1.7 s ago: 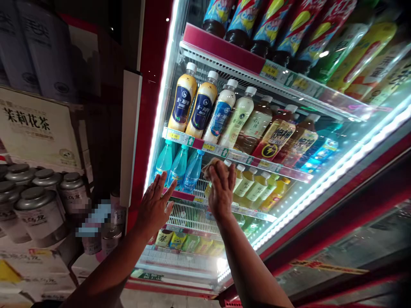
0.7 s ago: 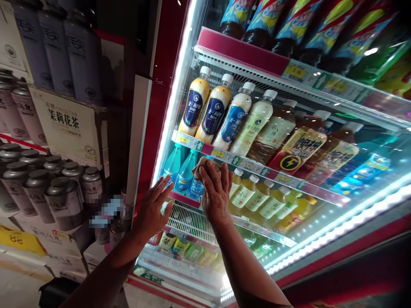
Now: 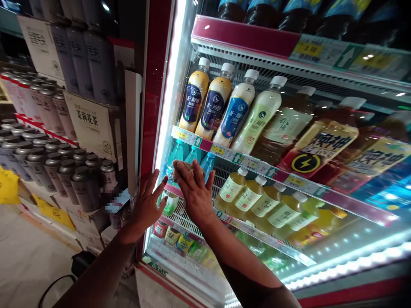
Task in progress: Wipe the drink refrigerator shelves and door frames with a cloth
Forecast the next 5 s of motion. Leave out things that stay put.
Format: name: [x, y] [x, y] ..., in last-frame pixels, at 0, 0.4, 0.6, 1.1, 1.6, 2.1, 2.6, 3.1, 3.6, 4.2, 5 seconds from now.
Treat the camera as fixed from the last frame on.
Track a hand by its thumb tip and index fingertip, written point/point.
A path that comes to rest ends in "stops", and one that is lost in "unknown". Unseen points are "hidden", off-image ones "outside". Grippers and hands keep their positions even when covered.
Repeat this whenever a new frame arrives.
small brown cloth: [183, 172] [184, 167] [182, 161] [167, 163] [161, 164] [160, 166] [164, 171] [173, 179] [179, 188] [197, 186] [215, 198]
left hand: [164, 195]/[167, 176] [164, 196]/[167, 176] [162, 197]/[166, 178] [159, 198]/[165, 179] [157, 200]/[163, 183] [155, 202]/[163, 186] [154, 202]/[161, 189] [158, 199]/[157, 177] [161, 200]/[158, 176] [171, 201]/[170, 176] [174, 201]/[169, 176]
right hand: [182, 184]/[173, 170] [184, 180]/[172, 165] [181, 176]/[173, 159] [165, 175]/[155, 160] [161, 176]/[150, 161] [159, 180]/[149, 167] [159, 184]/[155, 171] [172, 190]/[165, 177] [178, 198]/[172, 185] [195, 199]/[188, 185] [214, 210]/[207, 197]

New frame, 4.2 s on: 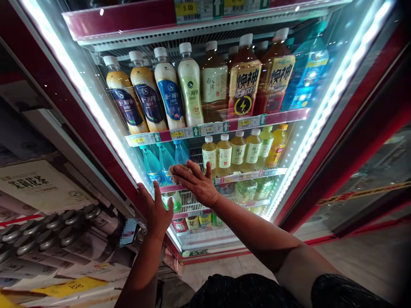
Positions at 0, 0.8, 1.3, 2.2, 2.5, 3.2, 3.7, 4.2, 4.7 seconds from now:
small brown cloth: [180, 174] [199, 173] [214, 167] [231, 169] [232, 170] [249, 165] [253, 163] [261, 168] [274, 164]
left hand: [170, 199]/[154, 181] [172, 197]/[153, 182] [174, 197]/[154, 181] [178, 195]/[151, 182] [181, 193]/[151, 183] [193, 194]/[172, 179] [196, 194]/[177, 178] stops
right hand: [185, 185]/[172, 178] [204, 182]/[192, 177] [218, 176]/[208, 170] [233, 177]/[226, 170] [237, 178]/[228, 172] [253, 174]/[245, 166] [257, 174]/[250, 165] [264, 174]/[260, 166] [276, 172]/[276, 161]

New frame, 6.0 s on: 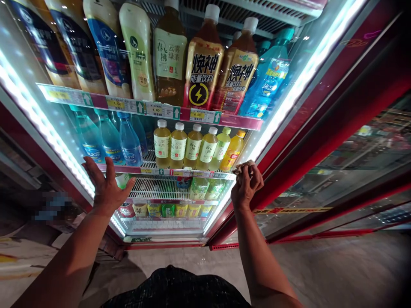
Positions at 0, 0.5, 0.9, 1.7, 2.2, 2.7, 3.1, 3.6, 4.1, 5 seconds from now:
small brown cloth: [243, 169] [237, 174] [229, 171] [214, 173] [204, 177] [192, 177] [186, 178] [176, 175] [168, 168] [152, 174]
left hand: [136, 180]/[108, 157] [136, 180]/[109, 159] [135, 180]/[108, 159] [134, 180]/[109, 160] [132, 181]/[114, 164] [127, 187]/[117, 170] [125, 189]/[116, 171] [120, 191]/[115, 174] [117, 193]/[113, 175] [113, 196]/[117, 178]
right hand: [239, 178]/[243, 169] [234, 182]/[238, 174] [228, 180]/[226, 172] [216, 181]/[211, 175] [207, 183]/[200, 176] [197, 182]/[188, 175] [189, 181]/[181, 176] [179, 180]/[171, 174] [173, 176]/[162, 169] [154, 181]/[144, 174]

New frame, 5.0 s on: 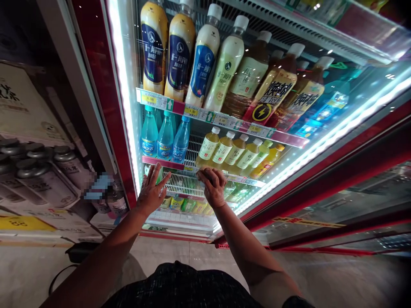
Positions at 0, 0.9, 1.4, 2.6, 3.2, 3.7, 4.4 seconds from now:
small brown cloth: [204, 174] [190, 174] [178, 168] [154, 162] [138, 162] [138, 167] [142, 170]
left hand: [164, 187]/[172, 173] [156, 186]/[157, 169] [150, 187]/[152, 170] [145, 185]/[149, 171] [145, 190]/[149, 177] [141, 192]/[145, 181] [143, 193]/[146, 182]
right hand: [205, 179]/[199, 173] [189, 180]/[181, 173] [180, 175]/[171, 169] [157, 172]/[145, 166] [140, 171]/[130, 164] [140, 177]/[129, 168] [143, 179]/[133, 171]

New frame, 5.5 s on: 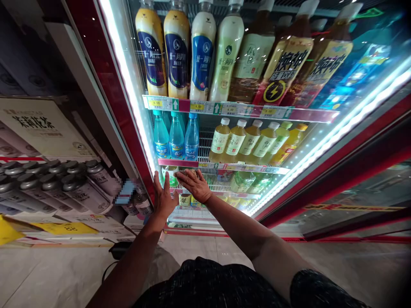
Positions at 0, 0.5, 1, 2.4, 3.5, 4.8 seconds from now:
small brown cloth: [182, 175] [195, 177] [206, 174] [238, 173] [260, 178] [281, 183]
left hand: [175, 189]/[168, 171] [179, 189]/[173, 171] [181, 189]/[173, 171] [201, 189]/[196, 169] [205, 188]/[194, 170] [205, 189]/[193, 170]
right hand: [185, 183]/[175, 178] [199, 185]/[188, 180] [211, 183]/[200, 179] [242, 183]/[233, 178] [264, 185]/[255, 179] [286, 189]/[280, 180]

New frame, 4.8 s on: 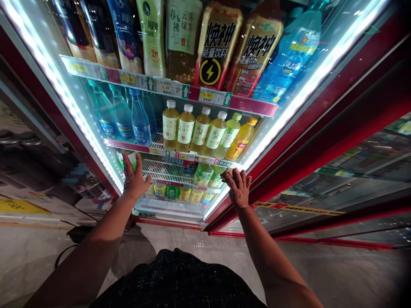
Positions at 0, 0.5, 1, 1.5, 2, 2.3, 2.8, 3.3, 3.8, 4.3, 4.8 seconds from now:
small brown cloth: [228, 175] [231, 174] [226, 176] [219, 179] [212, 175] [207, 178] [202, 169] [186, 166] [179, 169] [172, 161] [171, 158]
left hand: [150, 175]/[137, 153] [151, 175]/[137, 154] [152, 174]/[138, 153] [153, 174]/[138, 153] [152, 175]/[138, 153] [151, 175]/[138, 154] [151, 176]/[139, 154] [148, 176]/[139, 155] [139, 178]/[137, 158] [131, 175]/[125, 156] [129, 173]/[124, 153]
right hand: [233, 182]/[226, 172] [234, 183]/[230, 173] [230, 185]/[221, 179] [223, 185]/[213, 180] [217, 181]/[207, 174] [210, 182]/[201, 176] [207, 178]/[196, 171] [194, 175]/[183, 167] [187, 176]/[173, 168] [181, 171]/[166, 162] [177, 168]/[163, 158]

